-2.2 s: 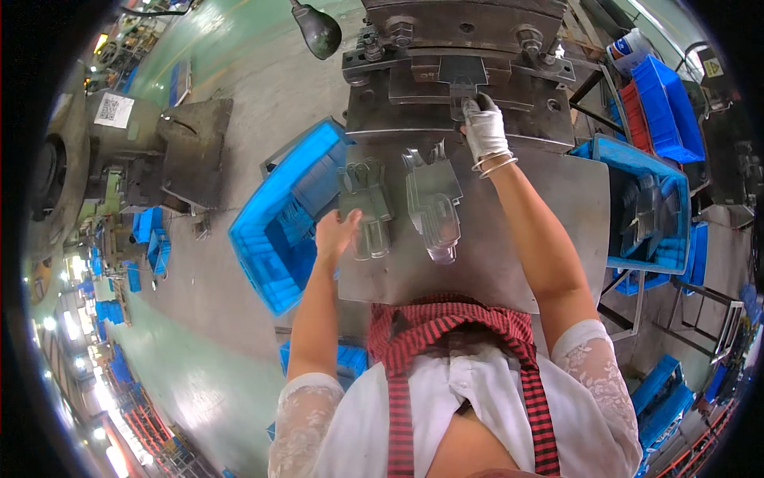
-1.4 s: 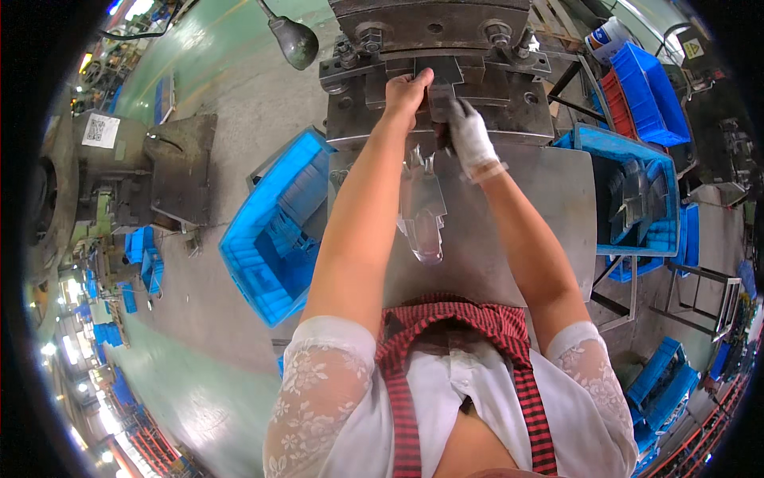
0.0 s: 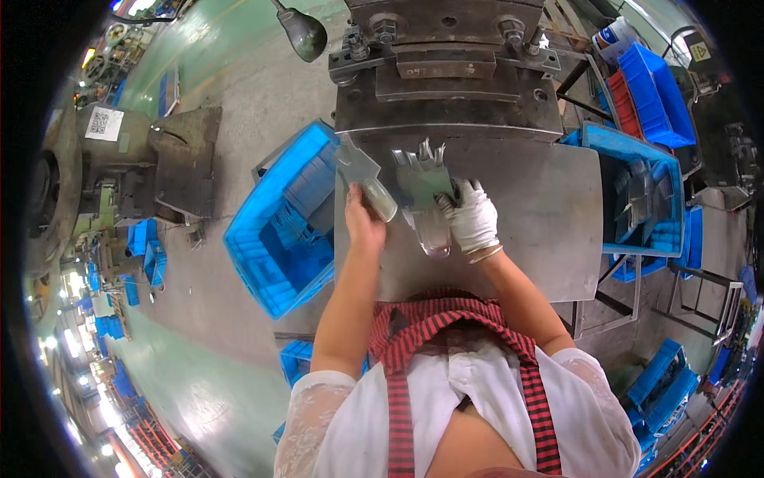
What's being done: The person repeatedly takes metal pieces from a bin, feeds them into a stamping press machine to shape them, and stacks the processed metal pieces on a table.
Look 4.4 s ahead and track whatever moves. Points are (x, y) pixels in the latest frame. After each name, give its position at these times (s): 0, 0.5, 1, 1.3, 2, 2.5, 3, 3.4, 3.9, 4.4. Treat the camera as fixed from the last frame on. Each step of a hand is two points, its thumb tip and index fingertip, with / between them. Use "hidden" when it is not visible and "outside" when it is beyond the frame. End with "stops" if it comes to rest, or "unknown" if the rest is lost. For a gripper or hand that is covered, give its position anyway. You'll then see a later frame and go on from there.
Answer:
flat forked metal plate: (363, 174) (367, 169) (450, 78) (448, 71) (430, 199) (425, 194) (425, 194) hidden hidden hidden
flat forked metal plate: hidden hidden (366, 201) (359, 201) (444, 111) (452, 72) (450, 78) (425, 172) (452, 177) (455, 168)
left hand: (353, 184)/(362, 177) (350, 176)/(359, 171) (364, 165)/(332, 160) (351, 206)/(343, 218) (433, 112)/(431, 126) (395, 118)/(367, 114) (423, 146)/(414, 146) (373, 148)/(386, 146) (434, 174)/(425, 164) (434, 169)/(409, 157)
right hand: (441, 195)/(455, 183) (440, 189)/(444, 164) (452, 100)/(455, 96) (448, 81)/(444, 84) (449, 202)/(451, 194) (452, 88)/(453, 86) (456, 90)/(455, 90) (451, 179)/(449, 172) (454, 194)/(463, 172) (463, 184)/(469, 162)

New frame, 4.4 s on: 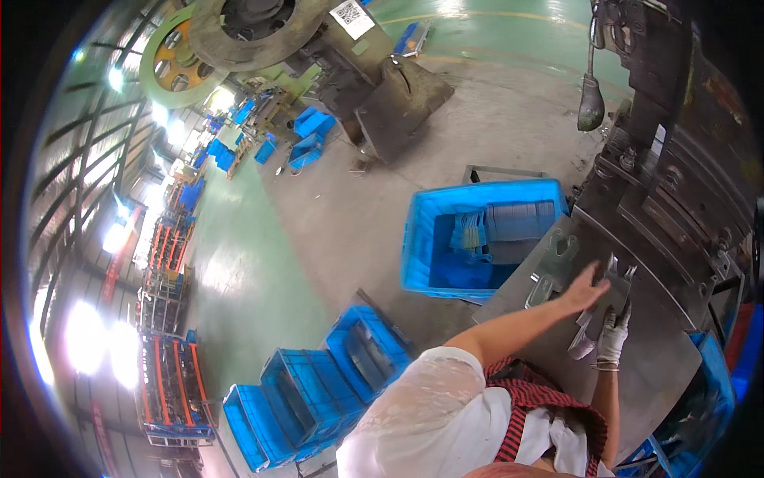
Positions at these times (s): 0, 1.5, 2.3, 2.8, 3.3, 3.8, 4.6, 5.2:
flat forked metal plate: (614, 294) (598, 292) hidden hidden hidden hidden hidden hidden
flat forked metal plate: (553, 268) (662, 226) (600, 302) (603, 294) (603, 294) hidden hidden hidden
flat forked metal plate: hidden (531, 258) (646, 249) (665, 229) (660, 233) (604, 292) stops
flat forked metal plate: hidden hidden hidden (559, 275) (559, 275) (559, 275) (668, 236) (661, 226)
left hand: (607, 283)/(596, 260) (521, 265)/(515, 270) (638, 247)/(636, 247) (618, 233)/(606, 213) (621, 247)/(611, 245) (579, 266)/(570, 246) (538, 270)/(521, 266) (521, 252)/(518, 259)
right hand: (612, 310)/(626, 298) (654, 236)/(648, 238) (612, 317)/(615, 315) (662, 244)/(660, 244) (661, 248)/(664, 243) (604, 330)/(609, 339) (660, 254)/(657, 253) (660, 230)/(651, 235)

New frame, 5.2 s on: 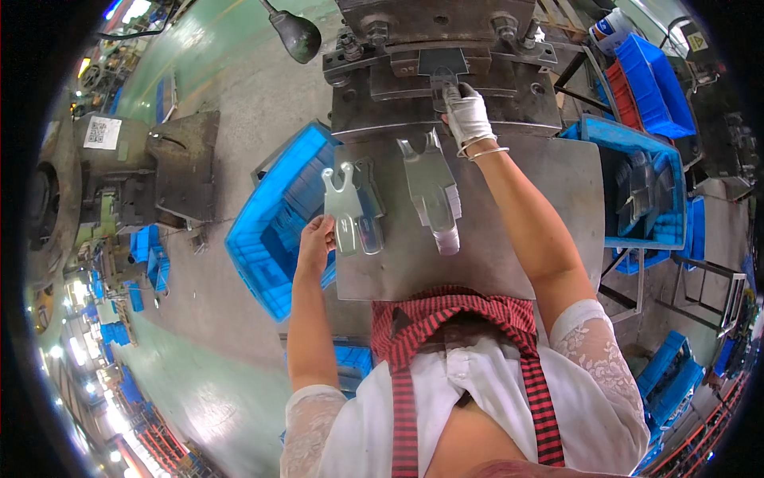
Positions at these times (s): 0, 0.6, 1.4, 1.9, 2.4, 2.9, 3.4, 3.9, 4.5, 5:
flat forked metal plate: (443, 72) (434, 179) (434, 179) hidden hidden hidden hidden hidden hidden hidden
flat forked metal plate: (344, 207) (456, 84) (450, 74) (434, 180) (434, 180) hidden hidden hidden hidden hidden
flat forked metal plate: (369, 203) (358, 201) (345, 199) (456, 72) (447, 72) (435, 196) (431, 175) (431, 175) hidden hidden
flat forked metal plate: hidden hidden (366, 200) (366, 200) (366, 200) (420, 115) (453, 68) (447, 76) (430, 176) (430, 176)
flat forked metal plate: hidden hidden hidden hidden hidden hidden (375, 204) (351, 199) (450, 69) (453, 74)
left hand: (329, 215)/(334, 222) (442, 89)/(442, 102) (339, 201)/(336, 212) (447, 70)/(448, 80) (363, 216)/(349, 225) (409, 118)/(411, 127) (397, 127)/(373, 129) (336, 194)/(342, 200) (433, 64)/(433, 73) (361, 212)/(346, 220)
right hand: (443, 77)/(439, 87) (481, 160)/(479, 153) (457, 85)/(461, 84) (470, 105)/(464, 103) (445, 84)/(447, 85) (471, 195)/(472, 194) (455, 91)/(455, 86) (454, 85)/(460, 84) (449, 87)/(447, 86) (445, 80)/(447, 77)

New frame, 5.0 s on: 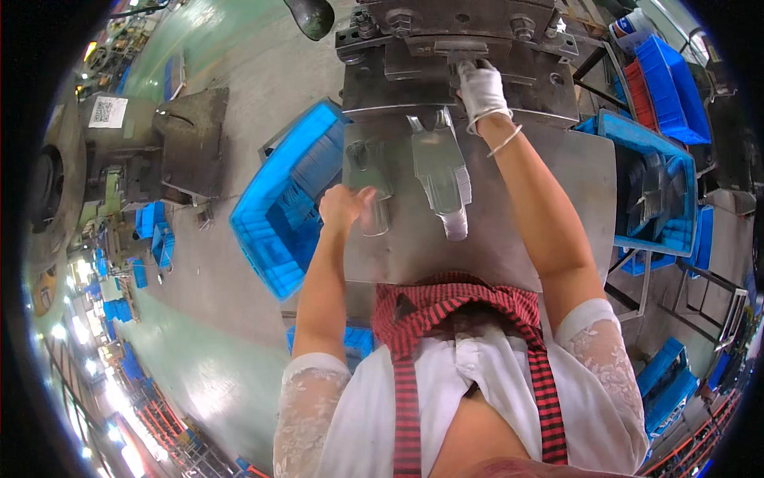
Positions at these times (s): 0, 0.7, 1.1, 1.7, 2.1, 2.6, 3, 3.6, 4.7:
flat forked metal plate: (462, 56) (437, 159) (437, 159) (437, 159) hidden hidden hidden hidden hidden
flat forked metal plate: (369, 179) (462, 55) (461, 50) (454, 55) (439, 171) (437, 156) (437, 156) hidden hidden
flat forked metal plate: hidden hidden (367, 177) (344, 173) (435, 95) (463, 51) (461, 60) (436, 161) hidden
flat forked metal plate: hidden hidden hidden (376, 184) (376, 184) (376, 184) (364, 183) (463, 59) (437, 161)
left hand: (365, 193)/(349, 202) (449, 52)/(449, 60) (376, 191)/(358, 198) (328, 182)/(334, 186) (417, 95)/(419, 103) (411, 99)/(381, 102) (360, 195)/(344, 200) (429, 94)/(415, 86) (423, 125)/(405, 119)
right hand: (454, 63)/(457, 60) (464, 92)/(464, 87) (463, 72)/(457, 71) (451, 73)/(450, 73) (475, 172)/(473, 166) (463, 71)/(464, 70) (469, 75)/(470, 71) (462, 92)/(468, 83) (454, 187)/(464, 175)

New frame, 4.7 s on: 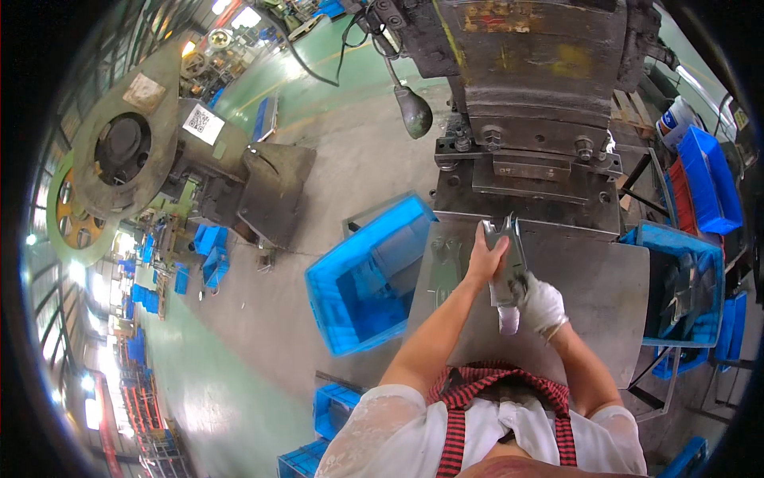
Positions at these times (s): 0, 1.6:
flat forked metal plate: (506, 263) (506, 291)
stack of stamped metal plates: (507, 280) (508, 307)
left hand: (499, 231)/(484, 223) (479, 279)/(492, 280)
right hand: (516, 287)/(525, 278) (500, 294)/(520, 276)

